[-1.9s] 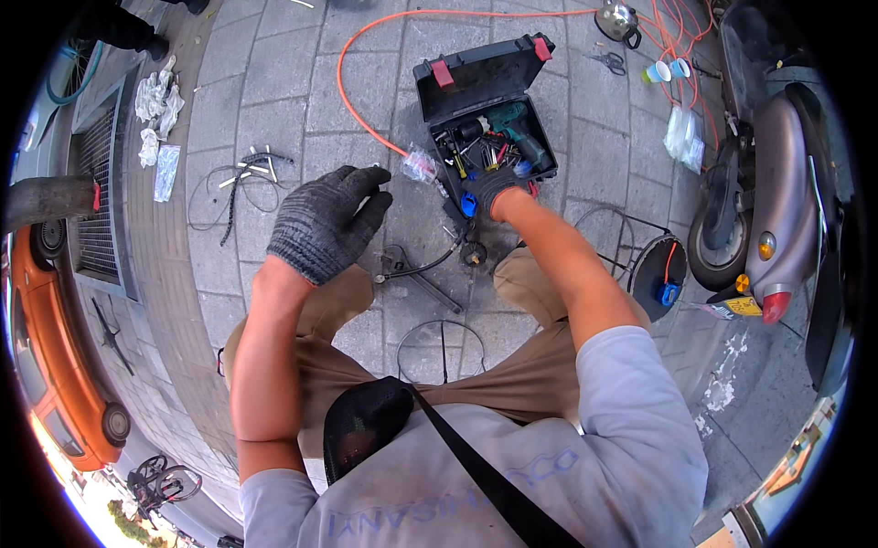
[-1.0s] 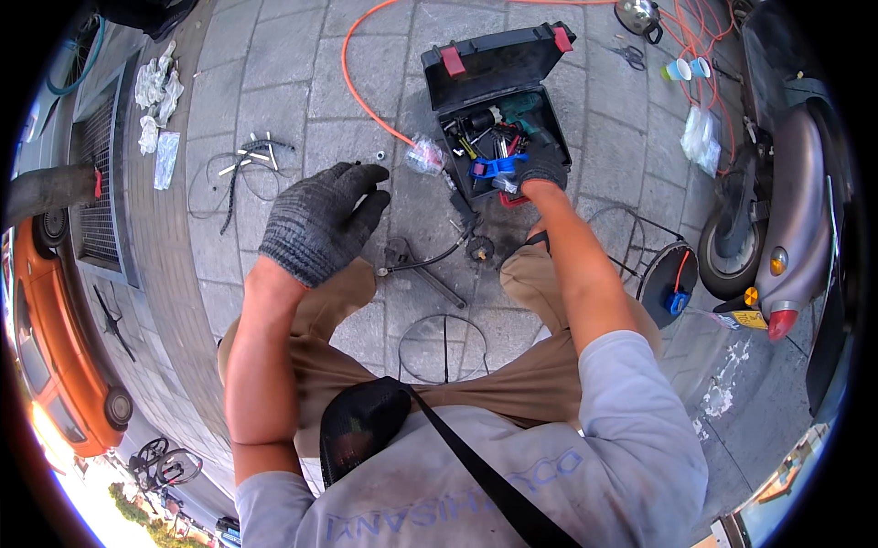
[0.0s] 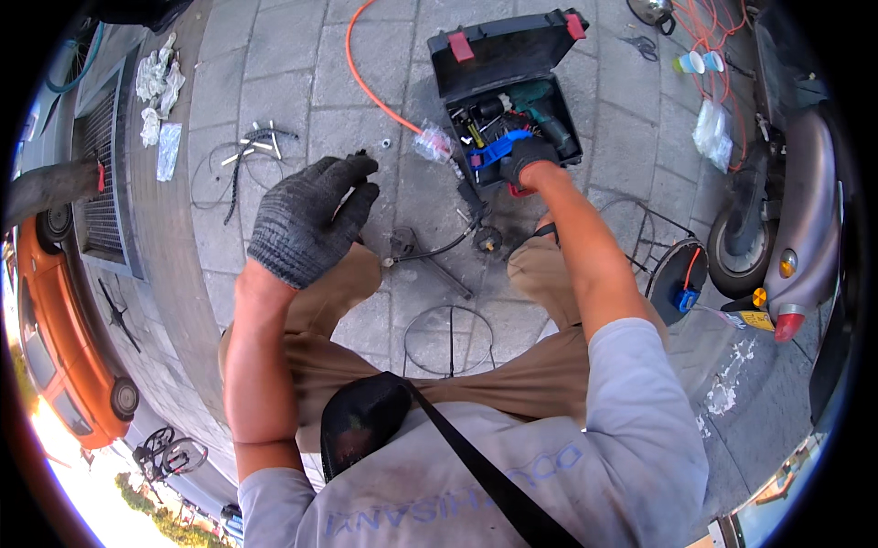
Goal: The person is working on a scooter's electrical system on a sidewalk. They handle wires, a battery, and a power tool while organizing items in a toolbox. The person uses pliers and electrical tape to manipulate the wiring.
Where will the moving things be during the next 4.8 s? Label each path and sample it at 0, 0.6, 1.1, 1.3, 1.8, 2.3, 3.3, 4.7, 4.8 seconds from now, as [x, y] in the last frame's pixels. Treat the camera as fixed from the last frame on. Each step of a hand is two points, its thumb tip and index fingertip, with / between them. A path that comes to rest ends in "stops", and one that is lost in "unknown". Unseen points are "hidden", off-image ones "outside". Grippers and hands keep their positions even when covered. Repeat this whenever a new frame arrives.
blue plastic hand tool: [497, 148] [476, 148] stops
tire inflator with gauge and hose: [475, 208] [475, 208] [460, 196] [474, 206] [474, 211] [459, 209] [410, 203] [426, 212] [426, 212]
left hand: [363, 195]/[366, 169] [307, 162]/[302, 138] [260, 147]/[252, 120] [250, 155]/[243, 126] [243, 156]/[237, 128] [250, 154]/[239, 133] [248, 153]/[240, 115] [375, 231]/[367, 188] [384, 238]/[380, 197]
right hand: [508, 160]/[518, 150] [497, 113]/[511, 107] [458, 195]/[466, 194] [480, 215]/[491, 215] [480, 241]/[490, 221] [474, 240]/[477, 223] [412, 205]/[411, 194] [635, 157]/[638, 152] [604, 175]/[601, 168]

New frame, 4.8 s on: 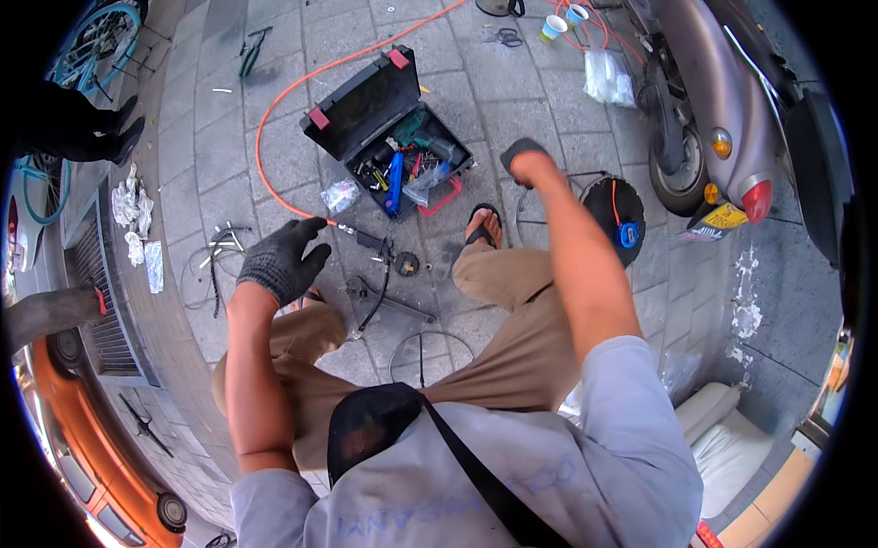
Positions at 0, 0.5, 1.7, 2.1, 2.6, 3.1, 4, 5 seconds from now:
black toolbox with red latches: [387, 132] [387, 132] [387, 132] [387, 132] [387, 132] [387, 132] [364, 133] [404, 158]
left hand: [317, 253]/[311, 227] [300, 257]/[296, 237] [293, 272]/[289, 250] [295, 270]/[291, 247] [300, 269]/[294, 249] [303, 268]/[298, 248] [307, 271]/[302, 249] [315, 287]/[311, 263]
right hand: [510, 161]/[509, 157] [463, 151]/[464, 147] [436, 154]/[445, 147] [426, 163]/[441, 139] [431, 164]/[434, 142] [435, 153]/[438, 143] [351, 85]/[343, 73] [430, 177]/[417, 166]

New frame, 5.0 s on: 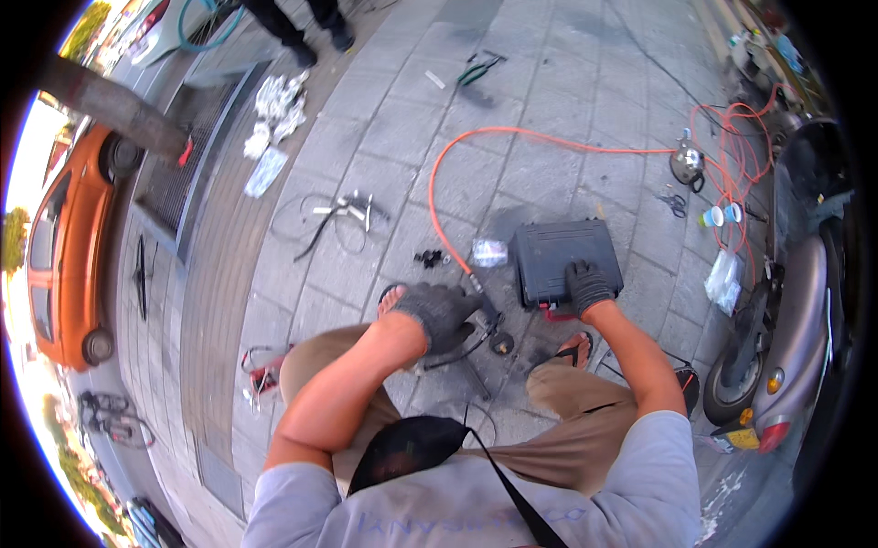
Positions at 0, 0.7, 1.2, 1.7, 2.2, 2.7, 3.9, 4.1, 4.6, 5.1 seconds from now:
green-handled pliers: [475, 70] [475, 70] [475, 70] [475, 70] [475, 70] [475, 70] [485, 80] [480, 95] [490, 163] [659, 286]
left hand: [468, 329]/[471, 304] [487, 358]/[495, 328] [482, 376]/[488, 353] [478, 374]/[483, 351] [481, 368]/[487, 340] [452, 188]/[443, 176] [477, 95]/[475, 103] [451, 113]/[463, 120] [477, 204]/[483, 205] [592, 289]/[578, 291]
right hand: [575, 292]/[569, 276] [573, 354]/[581, 335] [534, 369]/[542, 351] [518, 380]/[526, 356] [518, 376]/[527, 355] [549, 195]/[552, 191] [553, 172]/[559, 174] [555, 172]/[561, 174] [502, 157]/[497, 179] [655, 264]/[636, 227]

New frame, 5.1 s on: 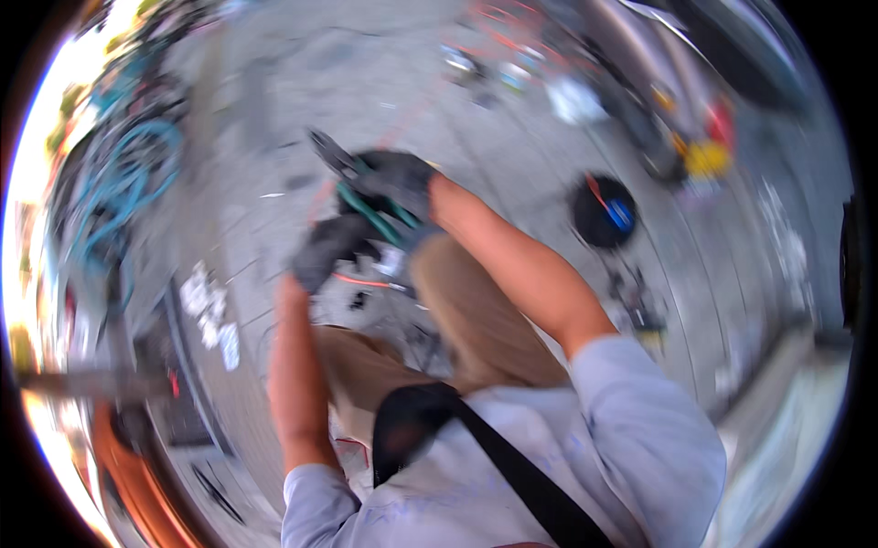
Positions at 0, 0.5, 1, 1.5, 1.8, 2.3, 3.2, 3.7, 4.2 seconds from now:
green-handled pliers: [359, 185] [543, 325] hidden hidden hidden hidden hidden hidden hidden
white plastic tub of tools: hidden [609, 333] [609, 333] [609, 333] [609, 333] [610, 326] [560, 287] [564, 282] [576, 287]
blue tape measure with orange strap: [619, 215] [619, 215] [619, 215] [619, 215] [619, 215] [619, 215] [619, 215] [619, 215] [605, 197]
left hand: [346, 224]/[364, 231] [256, 267]/[261, 266] [298, 246]/[299, 247] [296, 250]/[294, 253] [291, 251]/[289, 254] [294, 257]/[292, 260] [294, 263]/[295, 268] [287, 265]/[290, 269] [283, 275]/[287, 280]
right hand: [351, 179]/[340, 175] [534, 325]/[535, 319] [557, 358]/[554, 357] [564, 337]/[560, 339] [622, 349]/[632, 341] [611, 347]/[618, 342] [568, 301]/[576, 289] [572, 305]/[581, 293] [603, 205]/[611, 188]

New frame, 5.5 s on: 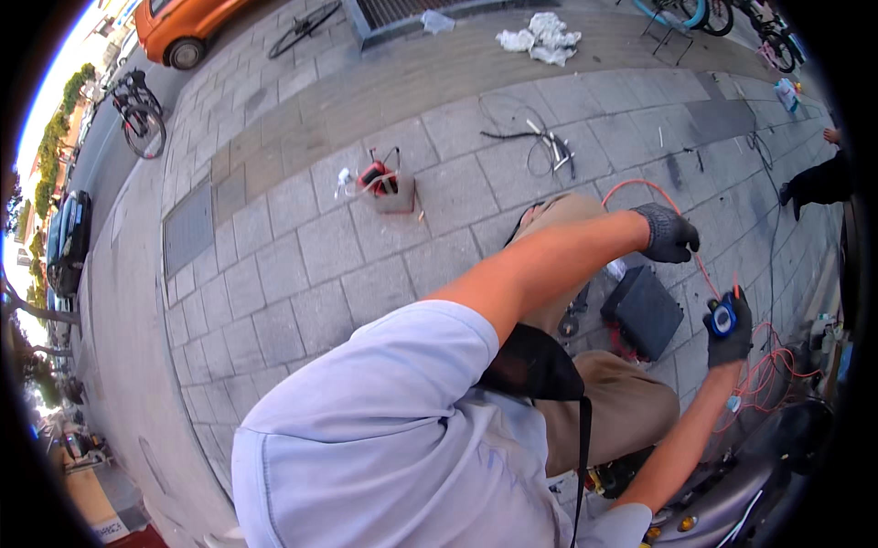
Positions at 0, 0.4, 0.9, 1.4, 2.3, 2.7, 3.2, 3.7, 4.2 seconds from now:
blue tape measure with orange strap: [723, 316] [696, 300] [701, 281] [700, 286] [692, 256] [694, 271] [717, 330] [634, 186] [573, 113]
left hand: [686, 265]/[693, 253] [695, 288]/[693, 278] [709, 279]/[694, 272] [710, 271]/[702, 266] [683, 244]/[692, 231] [660, 140]/[675, 143] [678, 151]/[672, 146] [648, 135]/[665, 156] [570, 81]/[593, 99]
right hand: [744, 308]/[737, 293] [710, 281]/[702, 271] [699, 280]/[697, 268] [694, 289]/[698, 280] [682, 255]/[685, 252] [690, 275]/[692, 274] [738, 317]/[726, 317] [678, 219]/[672, 216] [526, 339]/[525, 338]

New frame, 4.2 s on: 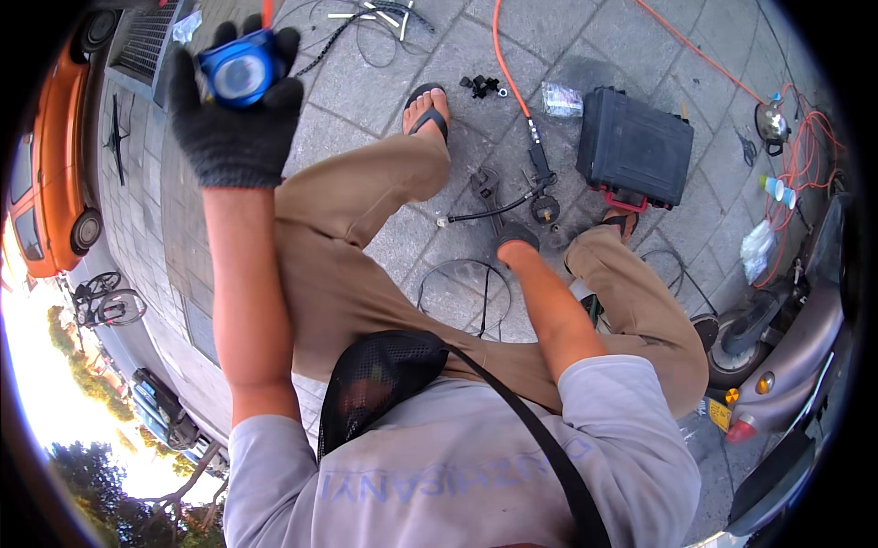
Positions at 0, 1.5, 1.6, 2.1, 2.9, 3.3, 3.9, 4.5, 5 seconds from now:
blue tape measure with orange strap: [241, 70] [298, 48] [333, 37] [410, 106] [481, 69] [503, 38] [446, 48] [435, 57] [368, 49]
large adjustable wrench: [494, 210] [486, 87] [490, 89] [540, 122] [681, 276] [577, 213] [669, 236] [616, 208] [613, 209]
small black knobby part: [480, 86] [471, 81] [477, 82] hidden hidden hidden outside outside outside
left hand: [175, 68]/[233, 22] [222, 20]/outside [255, 1]/outside [413, 26]/[441, 26] outside outside outside outside outside
right hand: [508, 239]/[509, 235] [484, 85]/[485, 73] [487, 90]/[491, 83] [509, 87]/[510, 98] [682, 110]/[668, 138] [539, 145]/[537, 107] [696, 124]/[676, 99] [558, 233]/[559, 230] [550, 216]/[552, 210]

